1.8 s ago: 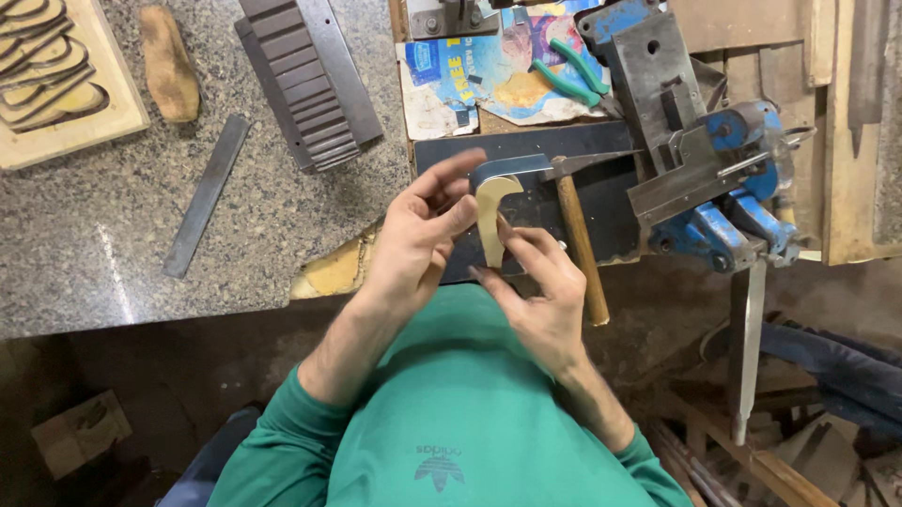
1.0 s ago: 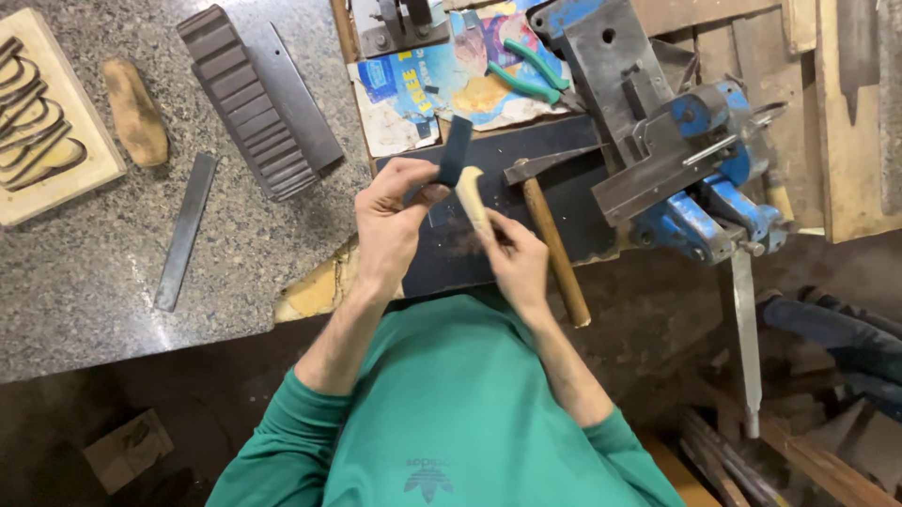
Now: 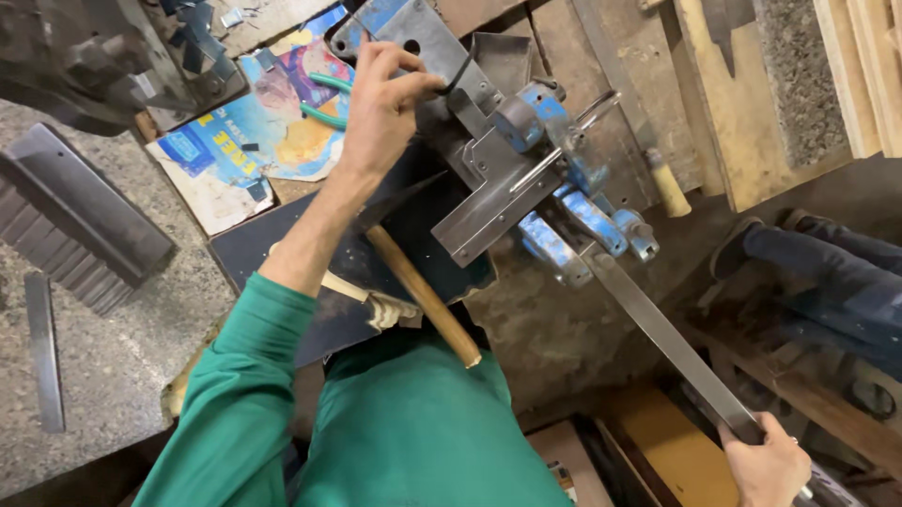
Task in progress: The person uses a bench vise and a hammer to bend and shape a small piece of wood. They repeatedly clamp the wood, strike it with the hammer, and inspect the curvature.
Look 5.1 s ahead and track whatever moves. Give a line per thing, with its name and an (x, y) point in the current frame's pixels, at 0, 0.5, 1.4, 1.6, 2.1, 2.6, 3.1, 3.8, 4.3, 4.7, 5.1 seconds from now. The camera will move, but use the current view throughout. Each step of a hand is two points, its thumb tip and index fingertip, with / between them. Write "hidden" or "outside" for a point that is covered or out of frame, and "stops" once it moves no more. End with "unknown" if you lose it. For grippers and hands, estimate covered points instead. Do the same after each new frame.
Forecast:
bent blue steel strip: (452, 83) (443, 87) (448, 89) (447, 93) (455, 79) (385, 97) (6, 409) outside outside outside outside
hook-shaped wooden template: (335, 284) (335, 284) (335, 284) (335, 284) (335, 284) (335, 284) (304, 291) (96, 458) (148, 444) (83, 434) (79, 440)
long steel bender lever: (676, 352) (661, 341) (667, 332) (671, 338) (671, 330) (641, 341) (531, 488) stops
left hand: (414, 99)/(438, 82) (406, 97)/(436, 83) (393, 111)/(434, 95) (403, 105)/(440, 92) (427, 90)/(450, 81) (379, 162)/(363, 129) outside/(7, 384) outside outside outside outside
right hand: (721, 418)/(744, 424) (690, 396)/(710, 390) (693, 391)/(713, 384) (692, 389)/(710, 388) (688, 390)/(709, 386) (654, 341)/(669, 332) (311, 318)/(310, 290) (135, 479)/(62, 488) (180, 449)/(91, 463) (191, 473)/(150, 436) (191, 456)/(125, 463)

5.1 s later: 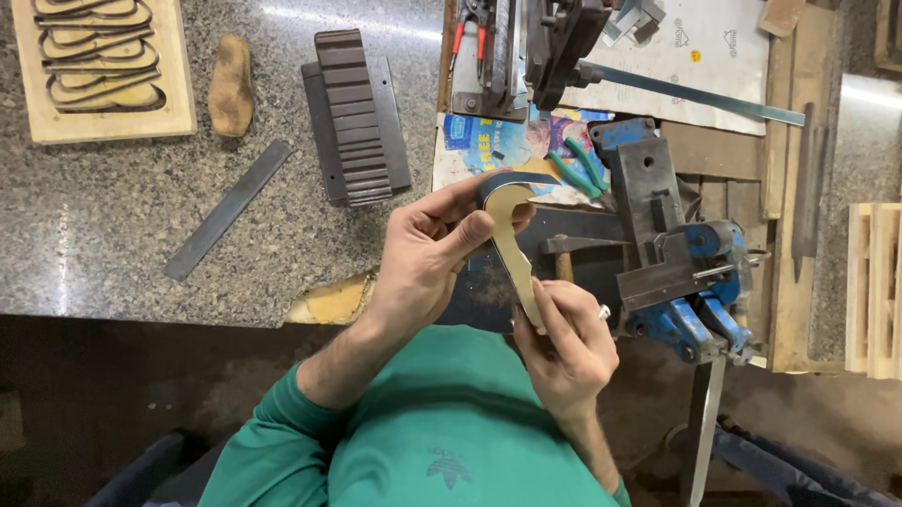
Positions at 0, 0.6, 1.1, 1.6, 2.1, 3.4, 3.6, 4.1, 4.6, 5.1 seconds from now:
bent blue steel strip: (485, 194) (497, 219) (546, 211) (634, 205) (627, 189) (619, 191) (605, 196) (610, 195) (582, 189) (387, 243)
hook-shaped wooden template: (510, 251) (515, 251) (501, 270) (479, 273) (479, 273) (479, 273) (479, 273) (479, 273) (479, 273) (500, 278)
long steel bender lever: (709, 434) (709, 434) (709, 434) (673, 416) (654, 460) (657, 460) (646, 454) (660, 446) (701, 436) (701, 436)
left hand: (486, 217)/(506, 173) (490, 243)/(498, 220) (507, 240)/(523, 224) (600, 209)/(623, 201) (596, 179)/(623, 183) (592, 187)/(615, 192) (580, 182)/(606, 193) (587, 186)/(610, 199) (559, 209)/(578, 187) (373, 236)/(390, 219)
right hand: (517, 309)/(536, 278) (503, 296)/(512, 276) (513, 283)/(521, 269) (660, 448)/(681, 456) outside (659, 504)/outside (660, 506)/outside (667, 504)/(680, 501) (604, 350)/(615, 335) (503, 295)/(505, 265)

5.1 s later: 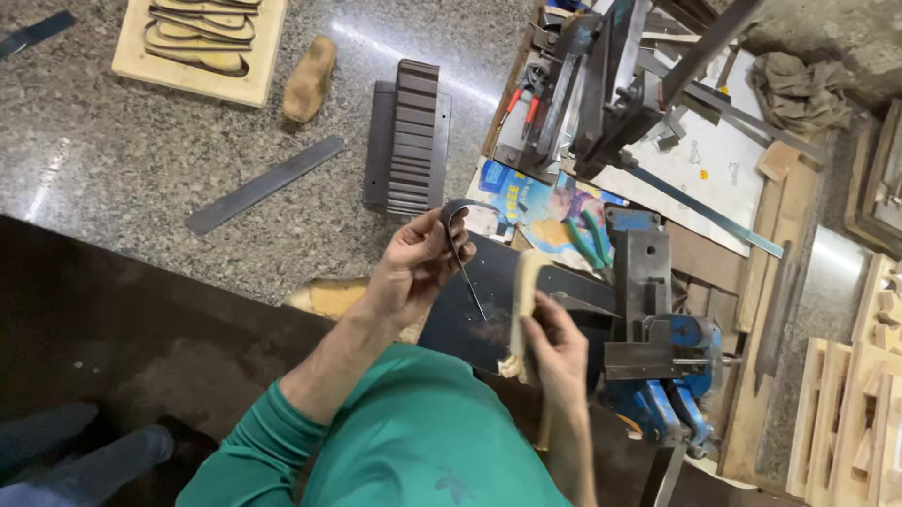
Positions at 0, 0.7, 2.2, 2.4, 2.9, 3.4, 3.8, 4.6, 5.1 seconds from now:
bent blue steel strip: (451, 237) (513, 251) (524, 216) (524, 219) (528, 252) (519, 241) (570, 281) (667, 268) (660, 251)
hook-shaped wooden template: (524, 303) (512, 300) (527, 275) (526, 277) (527, 295) (527, 295) (494, 280) stops
long steel bender lever: (668, 479) (668, 479) (668, 479) (668, 479) (668, 479) (668, 479) (668, 479) (668, 479) outside
left hand: (442, 227)/(460, 216) (505, 281)/(520, 253) (516, 234)/(546, 218) (512, 233)/(542, 221) (516, 261)/(520, 247) (512, 266)/(517, 251) (549, 305)/(559, 293) (624, 284)/(650, 282) (621, 249)/(652, 253)
right hand: (522, 319)/(530, 292) (511, 333)/(524, 301) (523, 328)/(546, 305) (525, 328)/(548, 309) (516, 325)/(539, 300) (535, 318)/(536, 309) (562, 317)/(572, 299) (657, 454)/(688, 444) outside

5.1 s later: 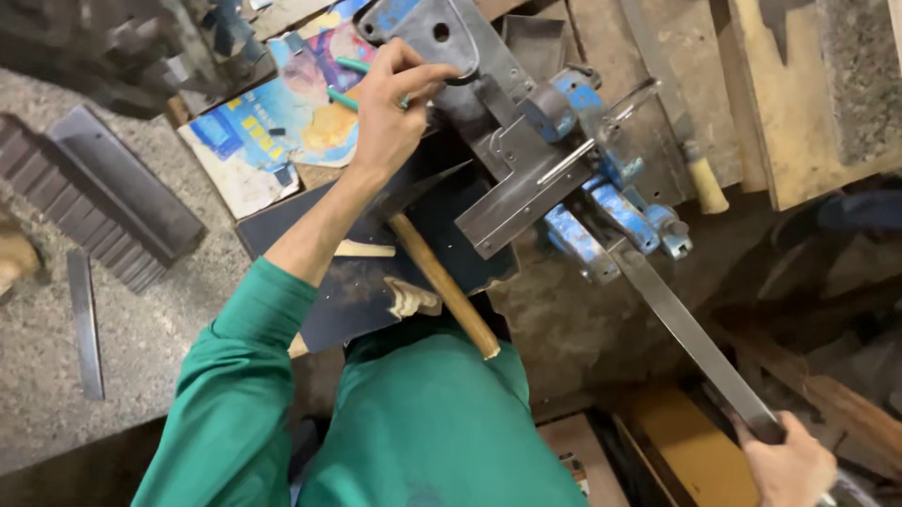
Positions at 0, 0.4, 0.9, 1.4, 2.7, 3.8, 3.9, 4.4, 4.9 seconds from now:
bent blue steel strip: (469, 56) (465, 51) (480, 40) (443, 45) (192, 379) (157, 362) (170, 344) (184, 281) (158, 299)
hook-shaped wooden template: (357, 249) (357, 249) (357, 249) (357, 249) (357, 249) (357, 249) (357, 249) (371, 236) (354, 248)
long steel bender lever: (698, 345) (666, 318) (678, 334) (672, 333) (646, 381) stops
left hand: (421, 103)/(453, 77) (429, 94)/(457, 74) (450, 94)/(469, 78) (457, 101)/(461, 87) (193, 408)/(172, 385) (215, 410)/(194, 365) (190, 386)/(203, 327) (178, 310)/(187, 267) (153, 328)/(168, 276)
right hand: (730, 414)/(760, 421) (696, 383)/(721, 380) (700, 388)/(722, 394) (694, 381)/(714, 382) outside (195, 424)/(180, 432) (207, 404)/(193, 410) (347, 275)/(335, 252) (301, 268)/(322, 215)

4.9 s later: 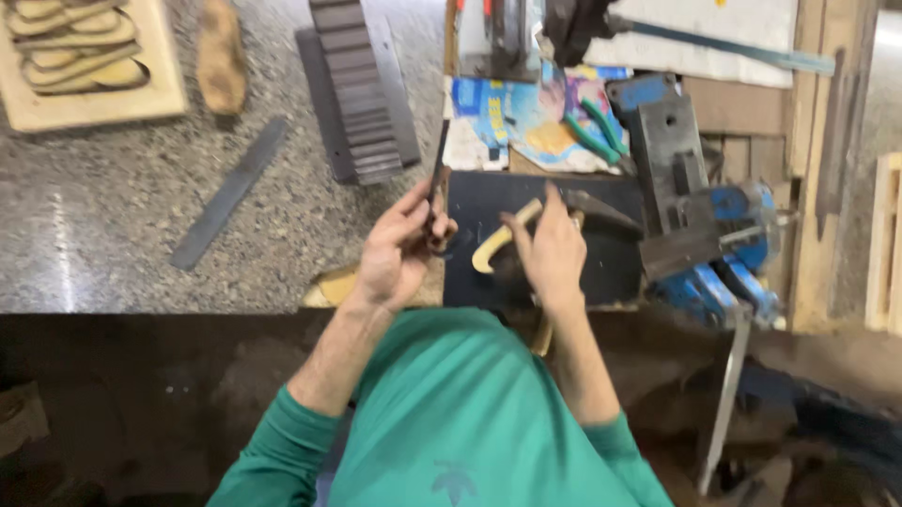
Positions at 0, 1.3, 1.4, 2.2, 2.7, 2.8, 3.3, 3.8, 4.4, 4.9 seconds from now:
bent blue steel strip: (435, 186) (505, 195) (507, 197) (492, 221) (514, 205) (516, 207) (532, 229) (546, 234) (562, 246) (573, 237)
hook-shaped wooden template: (505, 234) (528, 210) (529, 211) (507, 205) (526, 209) (527, 210) (545, 232) (560, 244) (582, 252) (587, 241)
left hand: (427, 206)/(445, 174) (484, 235)/(500, 187) (487, 237)/(501, 188) (494, 237)/(512, 192) (513, 244)/(529, 198) (512, 245)/(532, 201) (521, 282)/(539, 230) (528, 295)/(543, 241) (535, 295)/(556, 259) (539, 300)/(539, 275)
right hand: (504, 223)/(549, 191) (512, 295)/(535, 254) (512, 297)/(532, 254) (498, 293)/(515, 243) (521, 298)/(531, 263) (519, 308)/(533, 271) (524, 321)/(552, 294) (523, 336)/(557, 309) (525, 339)/(562, 311) (538, 311)/(560, 293)

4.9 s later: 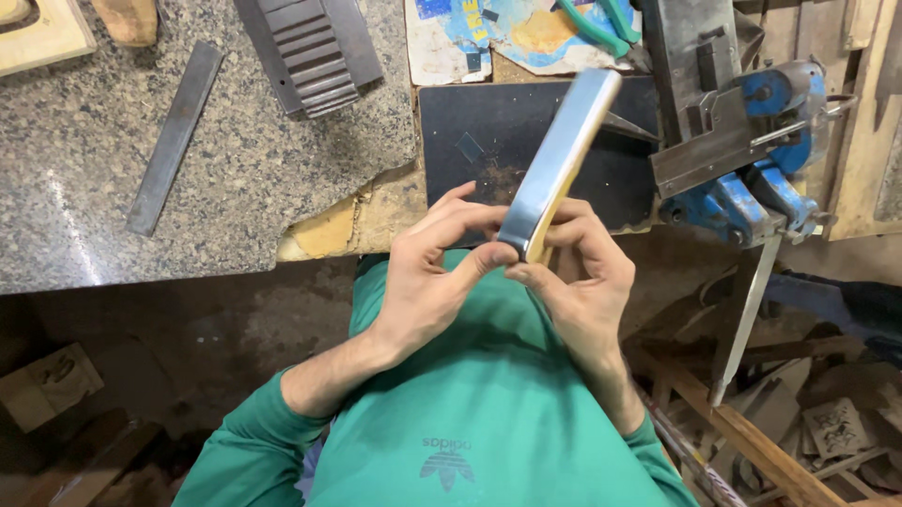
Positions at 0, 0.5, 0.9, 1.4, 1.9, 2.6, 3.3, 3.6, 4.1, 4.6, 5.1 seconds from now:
bent blue steel strip: (550, 172) (432, 111) (484, 115) (574, 124) (718, 276) (729, 253) (714, 257) (719, 259) (725, 265) (816, 242) (375, 114)
hook-shaped wooden template: (567, 176) (538, 158) (498, 144) stops
wooden-handled hammer: (620, 127) (620, 127) (567, 170) (617, 258) (755, 385) (801, 393) (843, 359) (842, 350) (833, 385) (799, 364) (572, 231)
left hand: (512, 254)/(511, 224) (432, 166)/(439, 166) (465, 187)/(463, 168) (530, 193)/(536, 183) (664, 300)/(662, 295) (688, 274)/(686, 250) (675, 264)/(685, 237) (677, 267)/(687, 238) (686, 264)/(691, 254) (737, 260)/(811, 230) (390, 163)/(356, 130)
right hand: (512, 267)/(538, 243) (512, 224)/(521, 213) (517, 204)/(550, 178) (576, 305)/(609, 268) (665, 379)/(676, 371) (677, 378)/(702, 379) (688, 342)/(745, 337) (697, 334)/(753, 329) (707, 368)/(760, 366) (658, 368)/(711, 341) (537, 245)/(543, 192)

